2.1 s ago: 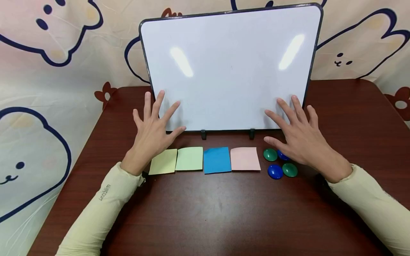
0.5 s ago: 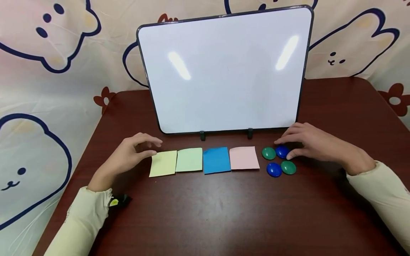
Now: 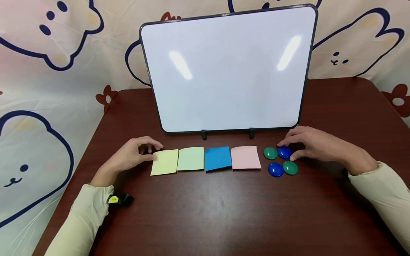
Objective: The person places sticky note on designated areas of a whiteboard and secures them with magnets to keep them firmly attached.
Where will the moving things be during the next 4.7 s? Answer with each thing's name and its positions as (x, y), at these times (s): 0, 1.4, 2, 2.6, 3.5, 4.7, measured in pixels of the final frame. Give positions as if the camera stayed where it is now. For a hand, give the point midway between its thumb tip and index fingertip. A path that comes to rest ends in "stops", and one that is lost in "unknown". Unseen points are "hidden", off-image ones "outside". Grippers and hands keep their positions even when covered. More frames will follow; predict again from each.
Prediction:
yellow sticky note: (165, 162) (169, 155) (167, 149) (170, 139) (174, 132) (172, 118)
round blue magnet: (284, 152) (284, 147) (284, 146) (282, 141) (280, 133) (280, 138)
left hand: (155, 153) (157, 143) (154, 138) (153, 130) (156, 124) (153, 111)
right hand: (280, 154) (280, 150) (280, 148) (279, 144) (277, 137) (277, 141)

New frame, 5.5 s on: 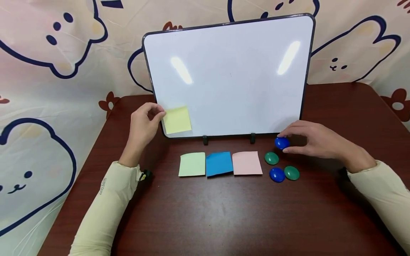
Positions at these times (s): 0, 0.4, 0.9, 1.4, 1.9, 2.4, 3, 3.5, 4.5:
round blue magnet: (282, 143) (282, 143) (282, 144) (281, 144) (282, 142) (278, 139) (267, 134) (264, 132) (256, 131)
right hand: (278, 146) (278, 147) (278, 147) (278, 147) (278, 146) (275, 144) (263, 138) (260, 135) (253, 133)

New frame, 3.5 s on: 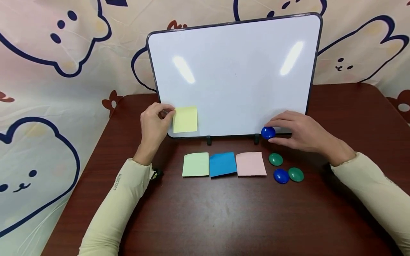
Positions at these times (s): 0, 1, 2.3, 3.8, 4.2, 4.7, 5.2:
round blue magnet: (268, 132) (261, 132) (238, 131) (226, 131) (223, 129) (215, 130) (209, 132)
right hand: (265, 136) (258, 134) (235, 133) (221, 132) (219, 131) (210, 132) (204, 134)

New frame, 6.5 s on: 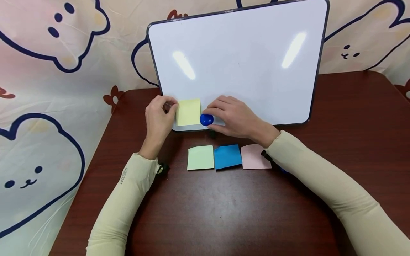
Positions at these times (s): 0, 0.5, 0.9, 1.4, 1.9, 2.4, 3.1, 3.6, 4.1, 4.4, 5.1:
round blue magnet: (206, 119) (205, 116) (201, 116) (203, 116) (198, 111) (194, 108) (191, 106) (186, 104) stops
right hand: (202, 121) (200, 118) (197, 117) (198, 117) (193, 113) (189, 110) (186, 107) (181, 105) (182, 105) (183, 103) (199, 104)

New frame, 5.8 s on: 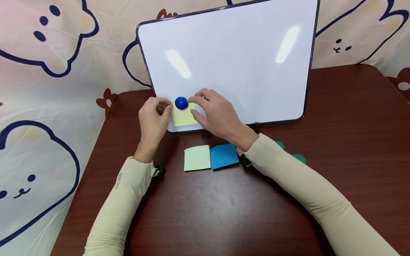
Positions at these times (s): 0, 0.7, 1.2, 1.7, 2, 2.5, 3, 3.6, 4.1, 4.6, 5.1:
left hand: (167, 103) (172, 110) (186, 132) (182, 145) (185, 150) (180, 152) (181, 151) (182, 151) (182, 151) (183, 150) (180, 145)
right hand: (187, 106) (217, 112) (243, 121) (259, 130) (266, 137) (273, 146) (274, 149) (274, 149) (274, 145) stops

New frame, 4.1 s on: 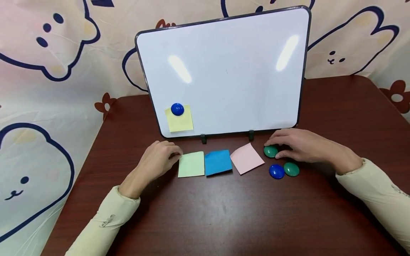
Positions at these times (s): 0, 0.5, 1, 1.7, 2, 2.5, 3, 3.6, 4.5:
light green sticky note: (192, 164) (190, 166) (185, 163) (187, 155) (188, 152) (191, 146) (192, 144) (197, 135) (200, 129)
left hand: (177, 156) (177, 156) (174, 151) (173, 145) (172, 143) (174, 137) (175, 136) (180, 126) (182, 121)

